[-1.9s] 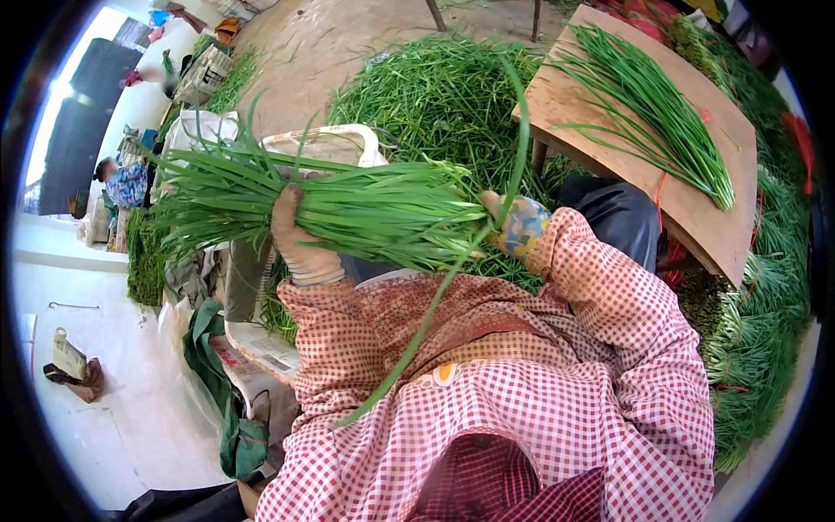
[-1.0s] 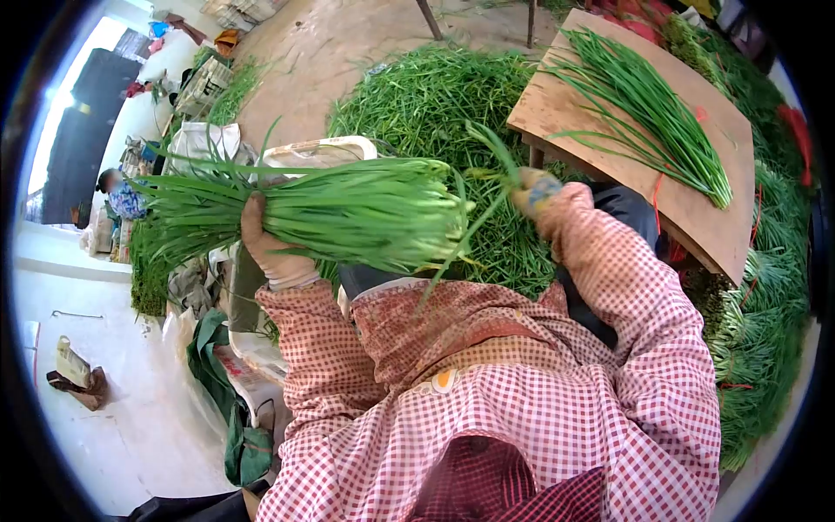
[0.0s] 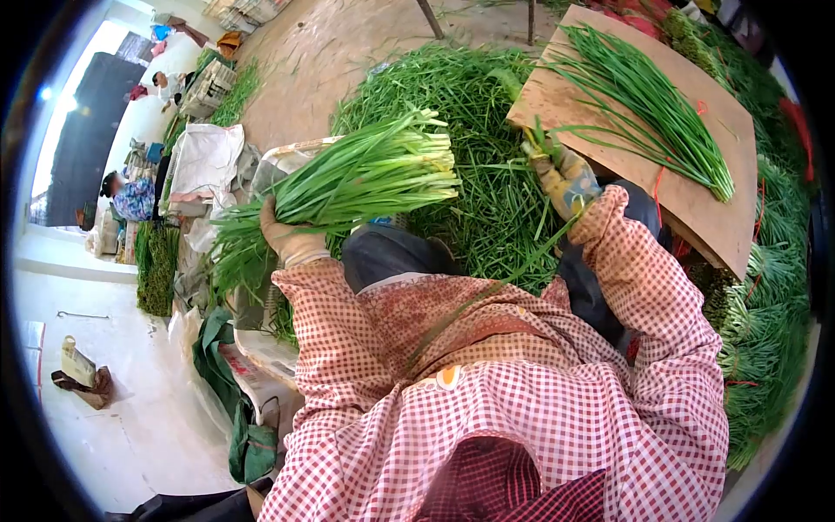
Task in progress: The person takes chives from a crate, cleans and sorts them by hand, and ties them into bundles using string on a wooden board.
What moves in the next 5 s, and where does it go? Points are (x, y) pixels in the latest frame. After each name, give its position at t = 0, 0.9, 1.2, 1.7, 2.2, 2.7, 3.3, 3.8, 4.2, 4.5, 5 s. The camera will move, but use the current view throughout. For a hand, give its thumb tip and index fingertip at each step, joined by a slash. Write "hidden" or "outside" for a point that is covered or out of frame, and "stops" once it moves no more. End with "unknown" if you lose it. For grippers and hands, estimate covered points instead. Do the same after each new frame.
large bunch of green chives: (337, 187) (330, 177) (315, 183) (320, 186) (314, 207) (311, 213) (306, 212) (331, 226) (299, 208) (318, 191) (438, 299)
left hand: (269, 195)/(284, 178) (257, 184)/(270, 166) (242, 199)/(253, 183) (254, 193)/(265, 177) (247, 213)/(257, 193) (243, 218)/(256, 197) (232, 225)/(243, 201) (243, 229)/(256, 201) (220, 226)/(232, 201) (229, 220)/(240, 194) (370, 346)/(403, 330)
right hand: (517, 163)/(512, 145) (459, 180)/(444, 170) (496, 205)/(494, 191) (446, 170)/(450, 162) (451, 171)/(461, 123) (513, 180)/(514, 150) (514, 199)/(508, 177) (440, 205)/(424, 186) (549, 189)/(537, 166) (410, 214)/(387, 223) (515, 187)/(479, 188)

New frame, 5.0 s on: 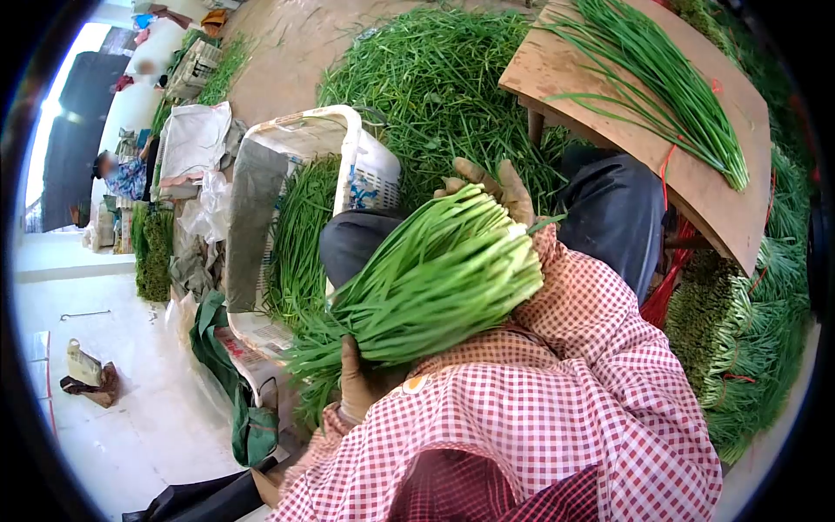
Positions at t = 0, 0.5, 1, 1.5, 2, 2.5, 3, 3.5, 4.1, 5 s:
large bunch of green chives: (417, 290) (440, 277) (427, 282) (417, 275) (416, 273) (418, 266) (435, 267) (440, 272) (438, 277) (424, 273)
left hand: (349, 340)/(384, 319) (380, 307)/(387, 213) (416, 343)/(428, 279) (403, 305)/(407, 271) (399, 302)/(405, 275) (386, 281)/(410, 267) (413, 294)/(411, 267) (422, 292)/(415, 269) (430, 297)/(416, 273) (403, 302)/(396, 277)
right hand: (505, 163)/(462, 165) (494, 165)/(458, 181) (485, 242)/(475, 225) (515, 124)/(509, 124) (433, 244)/(425, 228) (479, 141)/(472, 135) (422, 183)/(422, 182) (410, 218)/(409, 211) (398, 231)/(410, 221) (473, 237)/(470, 212)

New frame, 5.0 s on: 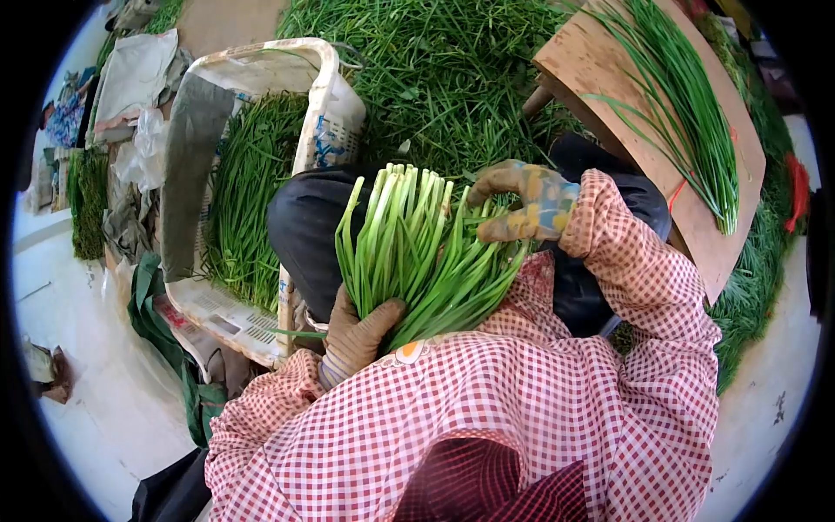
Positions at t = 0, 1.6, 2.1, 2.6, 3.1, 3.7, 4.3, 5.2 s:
large bunch of green chives: (417, 268) (401, 271) (405, 258) (414, 263) (411, 266) (404, 260) (398, 266) (402, 271)
left hand: (396, 304)/(380, 267) (377, 306)/(368, 271) (380, 299)/(372, 265) (382, 300)/(370, 265) (385, 304)/(372, 267) (382, 300)/(372, 266) (369, 301)/(363, 266) (413, 345)/(400, 280)
right hand: (489, 240)/(478, 202) (483, 97)/(489, 83) (449, 237)/(441, 219) (492, 205)/(485, 195) (492, 233)/(480, 230) (456, 236)/(456, 223) (493, 186)/(487, 196) (508, 108)/(507, 99)

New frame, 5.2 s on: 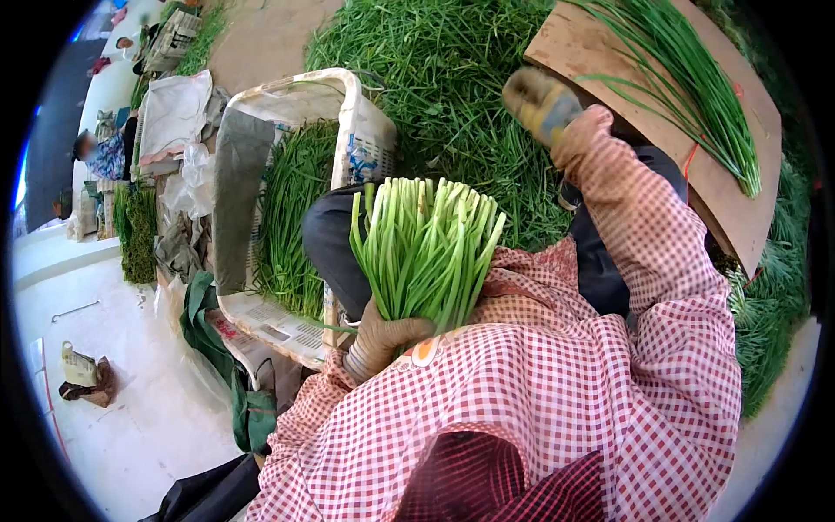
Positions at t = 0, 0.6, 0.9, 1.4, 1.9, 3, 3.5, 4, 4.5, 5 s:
large bunch of green chives: (421, 261) (430, 258) (436, 263) (461, 266) (424, 261) (506, 251) (477, 245) (504, 235) (567, 163) (574, 115)
left hand: (431, 327)/(423, 272) (440, 326)/(421, 269) (443, 330)/(417, 271) (448, 334)/(438, 268) (429, 334)/(401, 275) (515, 338)/(480, 184) (503, 261)/(458, 169) (525, 275)/(478, 194) (537, 203)/(530, 54) (569, 191)/(513, 43)
right hand: (505, 105)/(506, 98) (486, 221)/(477, 201) (480, 146)/(480, 113) (420, 193)/(422, 198) (495, 162)/(489, 145) (499, 139)/(476, 146) (566, 159)/(506, 139) (488, 201)/(495, 175) (583, 109)/(620, 86) (611, 36)/(628, 9)

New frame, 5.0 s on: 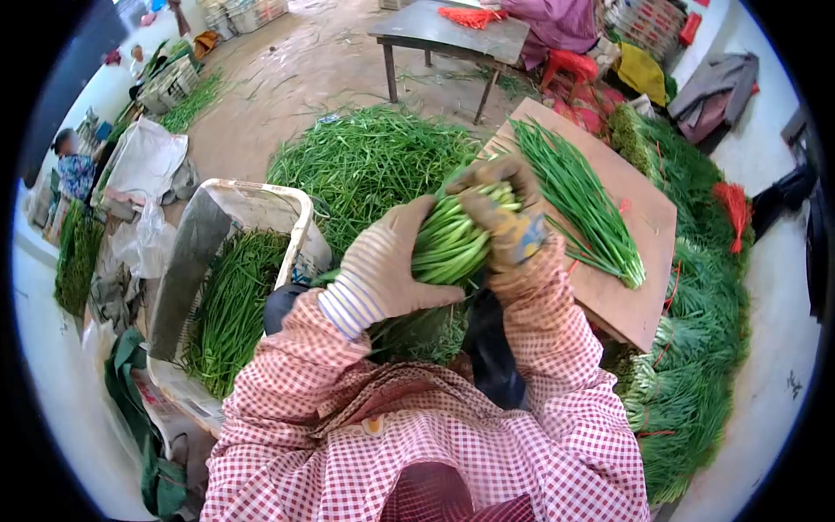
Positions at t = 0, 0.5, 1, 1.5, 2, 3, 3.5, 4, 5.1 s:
large bunch of green chives: (450, 245) (479, 253) (409, 220) (535, 204) (597, 221) (578, 191) (574, 191) (569, 185) (579, 187)
left hand: (450, 293)/(424, 202) (391, 422)/(409, 335) (376, 324)/(308, 250) (509, 227)/(533, 172) (583, 270)/(619, 218) (592, 251)/(615, 214) (575, 250)/(617, 219) (572, 233)/(608, 209) (584, 241)/(620, 211)
right hand: (471, 199)/(486, 181) (606, 134)/(613, 92) (431, 155)/(452, 118) (593, 221)/(611, 205) (646, 272)/(652, 267) (610, 269)/(629, 217) (610, 271)/(625, 220) (609, 270)/(625, 220) (613, 262)/(624, 221)

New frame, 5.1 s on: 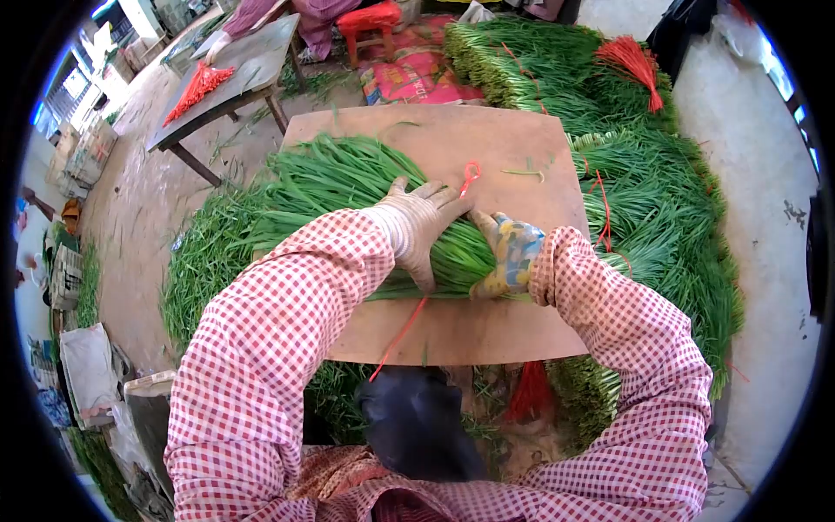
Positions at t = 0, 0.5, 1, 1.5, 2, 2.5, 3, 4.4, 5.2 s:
large bunch of green chives: (378, 215) (366, 233) (380, 225) (385, 251) (394, 252) (381, 256) (363, 223) (355, 239) (362, 245)
red string with a loop: (421, 304) (421, 304) (421, 304) (421, 304) (421, 304) (421, 304) (421, 304) (444, 250) (456, 254)
left hand: (424, 285)/(464, 197) (426, 305)/(453, 221) (428, 295)/(458, 210) (427, 219)/(428, 177) (396, 182)/(388, 180) (385, 252)/(393, 162) (441, 298)/(460, 214) (446, 309)/(455, 233) (447, 307)/(465, 226)
right hand: (478, 294)/(477, 209) (482, 304)/(471, 222) (481, 294)/(471, 220) (482, 299)/(465, 220) (484, 300)/(467, 224) (479, 294)/(465, 218) (480, 295)/(468, 222) (450, 252)/(448, 237) (424, 350)/(415, 334)

